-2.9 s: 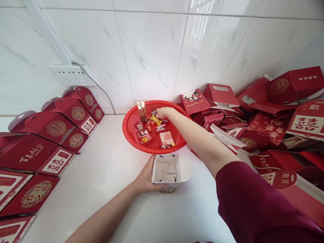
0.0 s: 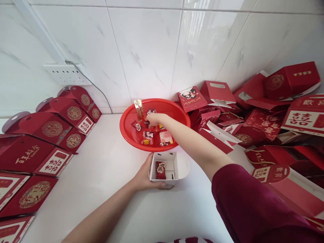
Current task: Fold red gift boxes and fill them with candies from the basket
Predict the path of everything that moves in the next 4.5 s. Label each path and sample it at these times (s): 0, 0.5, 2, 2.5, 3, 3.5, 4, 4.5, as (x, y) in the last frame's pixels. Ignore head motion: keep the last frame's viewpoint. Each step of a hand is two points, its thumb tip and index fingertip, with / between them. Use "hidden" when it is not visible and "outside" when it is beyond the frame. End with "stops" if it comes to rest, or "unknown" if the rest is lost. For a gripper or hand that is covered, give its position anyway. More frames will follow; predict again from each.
red gift box with rounded flaps and tassel: (165, 169) (165, 169) (165, 168) (166, 169) (168, 174) (170, 180) (173, 188) (176, 185)
red and white wrapped candy: (147, 123) hidden (170, 171) (170, 171) (170, 171) (170, 171) (170, 171) hidden
bright red candy packet: hidden hidden (155, 129) (153, 126) (172, 174) (172, 174) (172, 174) hidden

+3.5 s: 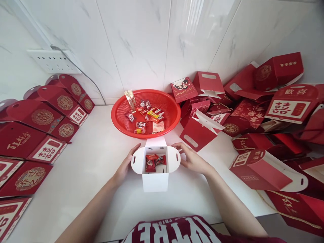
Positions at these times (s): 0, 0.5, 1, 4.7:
red gift box with rounded flaps and tassel: (156, 163) (159, 170) (161, 166) outside
left hand: (133, 156)/(140, 144) (144, 174)/(149, 151) (148, 168)/(152, 163) (58, 195)/outside
right hand: (177, 159)/(171, 147) (170, 183)/(164, 154) (169, 169)/(168, 152) (168, 171)/(161, 169)

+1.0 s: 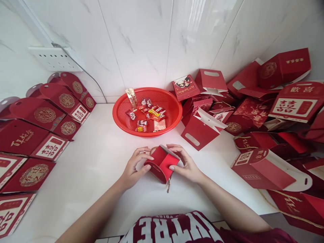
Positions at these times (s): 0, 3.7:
red gift box with rounded flaps and tassel: (162, 164) outside
left hand: (149, 166)/(153, 160) (61, 191)/outside
right hand: (170, 167)/(169, 150) (169, 169)/(162, 166)

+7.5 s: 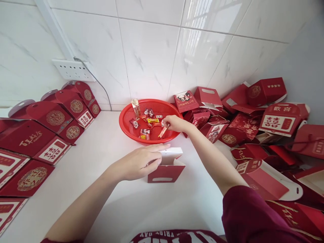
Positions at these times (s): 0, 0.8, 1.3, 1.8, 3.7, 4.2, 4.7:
red gift box with handle slot and white flap: (166, 167) (166, 166) (168, 165) (169, 157) (168, 156) stops
pink packet with yellow flower clip: (164, 131) (151, 141) (165, 152) (175, 143) hidden hidden hidden
left hand: (160, 160)/(154, 171) (150, 145)/(153, 154) (167, 156)/(171, 154) (158, 157)/(159, 157) (160, 162)/(157, 164) (156, 161)/(157, 159) (158, 160)/(158, 158)
right hand: (169, 128)/(166, 128) (177, 177)/(161, 154) (166, 147)/(165, 125) (188, 138)/(187, 137) (166, 122)/(164, 124) (152, 142)/(153, 142) (162, 137)/(154, 138)

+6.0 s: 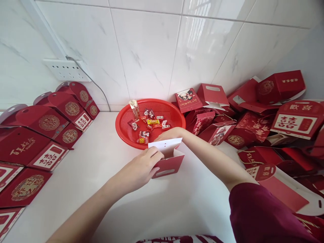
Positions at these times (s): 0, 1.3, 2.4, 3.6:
red gift box with handle slot and white flap: (167, 159) (168, 161) (169, 169) (164, 169)
left hand: (157, 167)/(161, 167) (161, 166)/(167, 164) (159, 176)/(170, 175) unknown

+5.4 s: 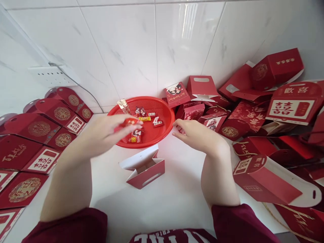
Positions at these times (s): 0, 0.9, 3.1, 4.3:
red gift box with handle slot and white flap: (145, 168) (144, 170) (100, 106) (91, 108)
flat red gift box with handle slot: (202, 88) (202, 88) (202, 88) (192, 112)
left hand: (135, 127)/(136, 124) (139, 167)/(146, 155) (108, 105)/(107, 101) (105, 146)/(111, 145)
right hand: (174, 131)/(174, 131) (159, 160)/(156, 154) (179, 133)/(174, 130) (238, 104)/(236, 99)

